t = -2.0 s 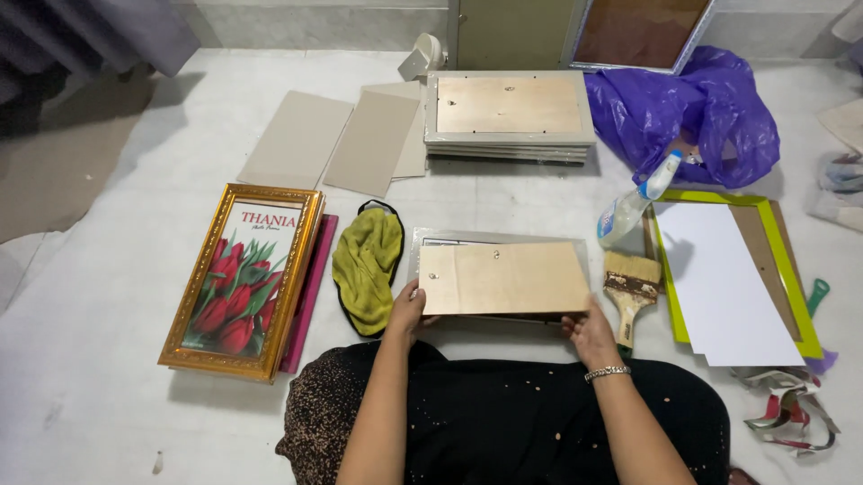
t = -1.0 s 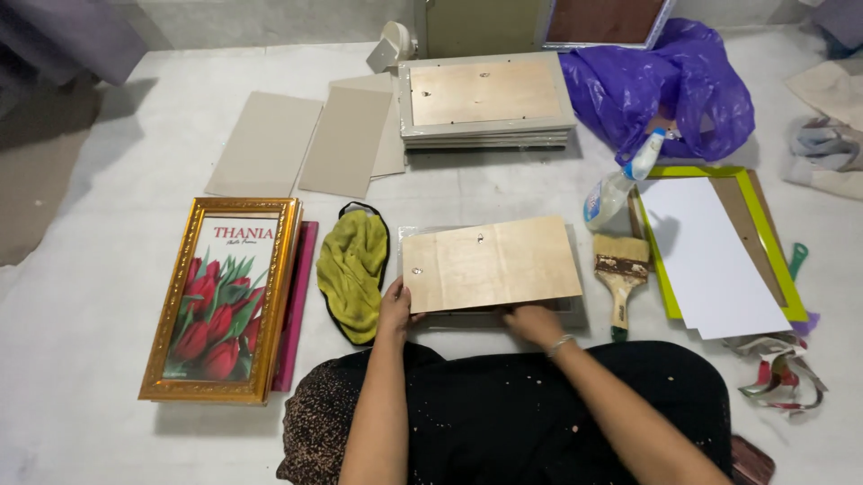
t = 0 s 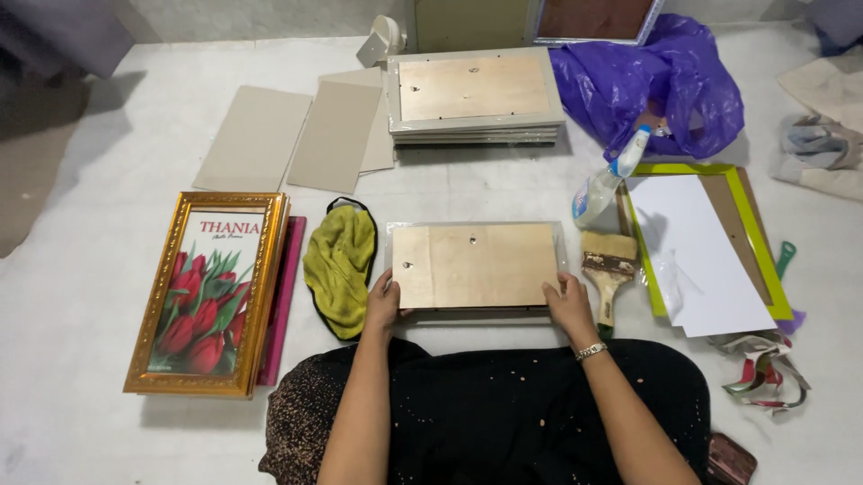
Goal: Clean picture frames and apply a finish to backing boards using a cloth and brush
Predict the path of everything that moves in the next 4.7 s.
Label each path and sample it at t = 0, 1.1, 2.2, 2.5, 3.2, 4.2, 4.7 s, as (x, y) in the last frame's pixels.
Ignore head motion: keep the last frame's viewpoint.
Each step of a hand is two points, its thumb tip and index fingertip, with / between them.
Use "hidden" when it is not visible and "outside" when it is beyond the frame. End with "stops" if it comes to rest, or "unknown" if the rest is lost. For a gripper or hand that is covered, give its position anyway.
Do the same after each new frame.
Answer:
wooden backing board: (475, 265) (479, 271) (481, 261) (477, 265) (468, 255) (457, 260) (447, 258)
left hand: (394, 281)/(390, 268) (394, 303)/(384, 271) (398, 283)/(398, 270) (420, 280)/(408, 271) (392, 270)/(383, 259) (390, 274)/(383, 268) (384, 273)/(379, 259)
right hand: (542, 285)/(559, 274) (557, 278)/(554, 277) (558, 275)/(555, 274) (551, 280)/(551, 280) (559, 268)/(552, 269) (482, 293)/(470, 283) (482, 310)/(471, 279)

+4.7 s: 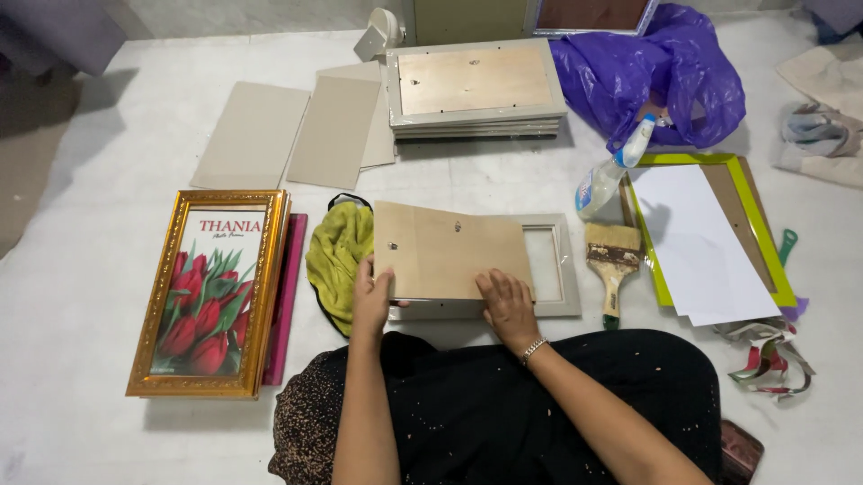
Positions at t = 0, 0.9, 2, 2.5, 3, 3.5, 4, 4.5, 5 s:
wooden backing board: (452, 253) (470, 228) (609, 319) (567, 297) (465, 288) (409, 261) (430, 224) (482, 170) (479, 184)
white paper sheet: hidden (480, 226) (638, 299) (683, 232) (681, 242) (703, 239) stops
left hand: (388, 269)/(384, 256) (422, 263)/(399, 258) (594, 303)/(582, 289) (542, 293)/(533, 283) (440, 293)/(440, 290) (369, 275)/(367, 269) (409, 258)/(402, 254) (417, 259)/(413, 258) (401, 270)/(399, 267)
right hand: (487, 305)/(476, 275) (550, 258)/(548, 241) (734, 325)/(727, 315) (748, 279)/(751, 274) (732, 269)/(741, 266) (504, 286)/(493, 286) (514, 237)/(512, 236) (552, 162)/(553, 161) (609, 265)/(613, 269)

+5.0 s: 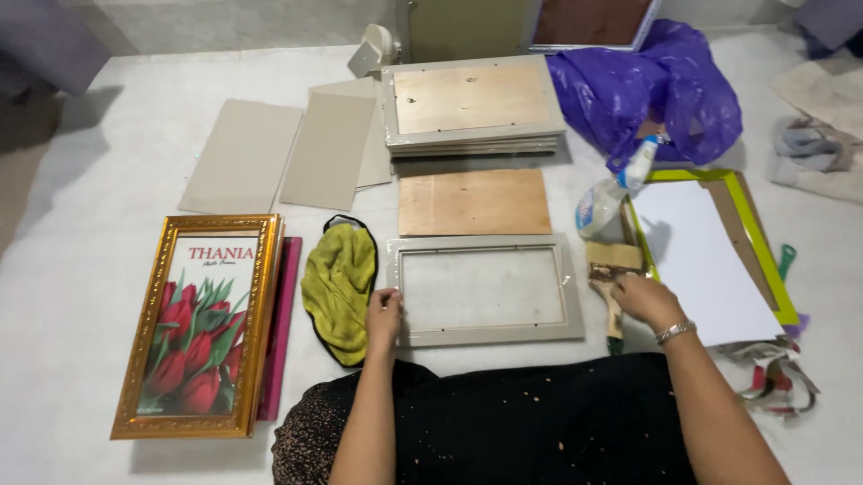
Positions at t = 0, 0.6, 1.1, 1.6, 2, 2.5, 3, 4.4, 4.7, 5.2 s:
wide paintbrush with green-tipped handle: (614, 286) (619, 289) (664, 318) (675, 316) (771, 298) (570, 282) (491, 277) (441, 264) (400, 276) (405, 276)
left hand: (398, 297)/(396, 293) (406, 333)/(384, 309) (401, 334)/(387, 310) (402, 334)/(388, 309) (398, 333)/(388, 311) (403, 333)/(386, 309) (409, 319)/(390, 311) (388, 303)/(389, 309) (384, 303)/(391, 311) (381, 302)/(387, 308)
right hand: (610, 291)/(614, 294) (600, 334)/(629, 312) (685, 302)/(716, 296) (694, 289)/(711, 288) (756, 270)/(766, 279) (552, 279)/(560, 268) (488, 272)/(490, 278) (432, 258)/(434, 249) (403, 281)/(407, 266) (404, 270)/(405, 262)

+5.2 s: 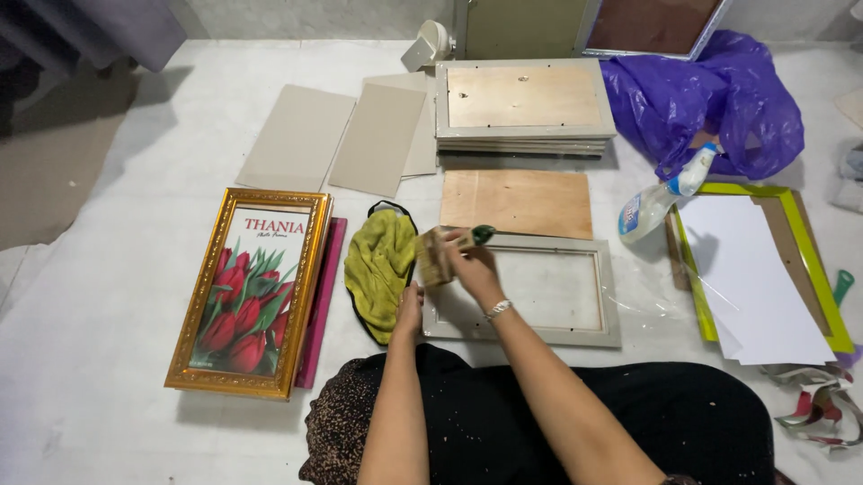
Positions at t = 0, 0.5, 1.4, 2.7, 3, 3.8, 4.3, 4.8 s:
wide paintbrush with green-tipped handle: (448, 249) (600, 257) (484, 291) (575, 291) (482, 283) (470, 235) (477, 229) (525, 238)
left hand: (414, 280)/(419, 288) (417, 279)/(426, 288) (410, 278)/(426, 287) (403, 296)/(396, 293) (396, 288)/(389, 287) stops
right hand: (445, 246)/(446, 240) (589, 259)/(590, 253) (475, 299)/(480, 284) (565, 288)/(576, 281) (474, 281)/(479, 268) (465, 230)/(469, 223) (469, 228)/(476, 222) (519, 241)/(525, 234)

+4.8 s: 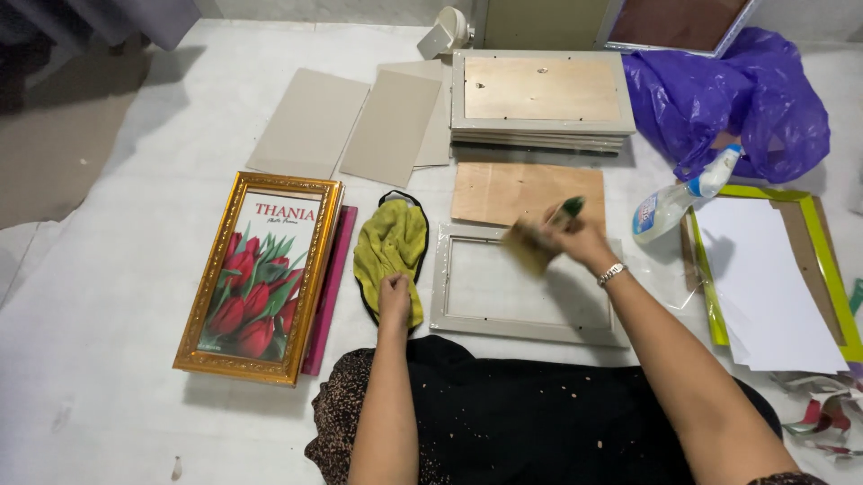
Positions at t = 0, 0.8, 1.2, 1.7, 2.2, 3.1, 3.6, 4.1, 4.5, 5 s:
wide paintbrush with green-tipped handle: (542, 236) (579, 293) (598, 249) (612, 242) (636, 220) (620, 285) (491, 289) (506, 274) (479, 249) (492, 220)
right hand: (536, 238)/(541, 231) (581, 280)/(576, 265) (600, 249)/(601, 236) (610, 244)/(612, 233) (623, 230)/(626, 220) (614, 288)/(617, 280) (501, 294)/(485, 279) (497, 265)/(499, 255) (474, 233)/(481, 231) (490, 212)/(499, 210)

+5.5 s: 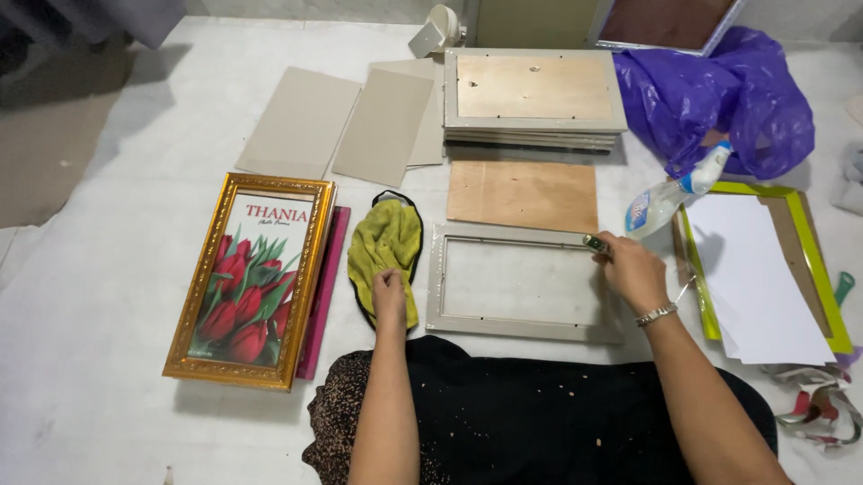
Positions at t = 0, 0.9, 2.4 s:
wide paintbrush with green-tipped handle: (597, 247) (589, 248) (575, 275)
right hand: (599, 259)/(589, 243) (568, 249)/(581, 247) (561, 281)/(569, 263)

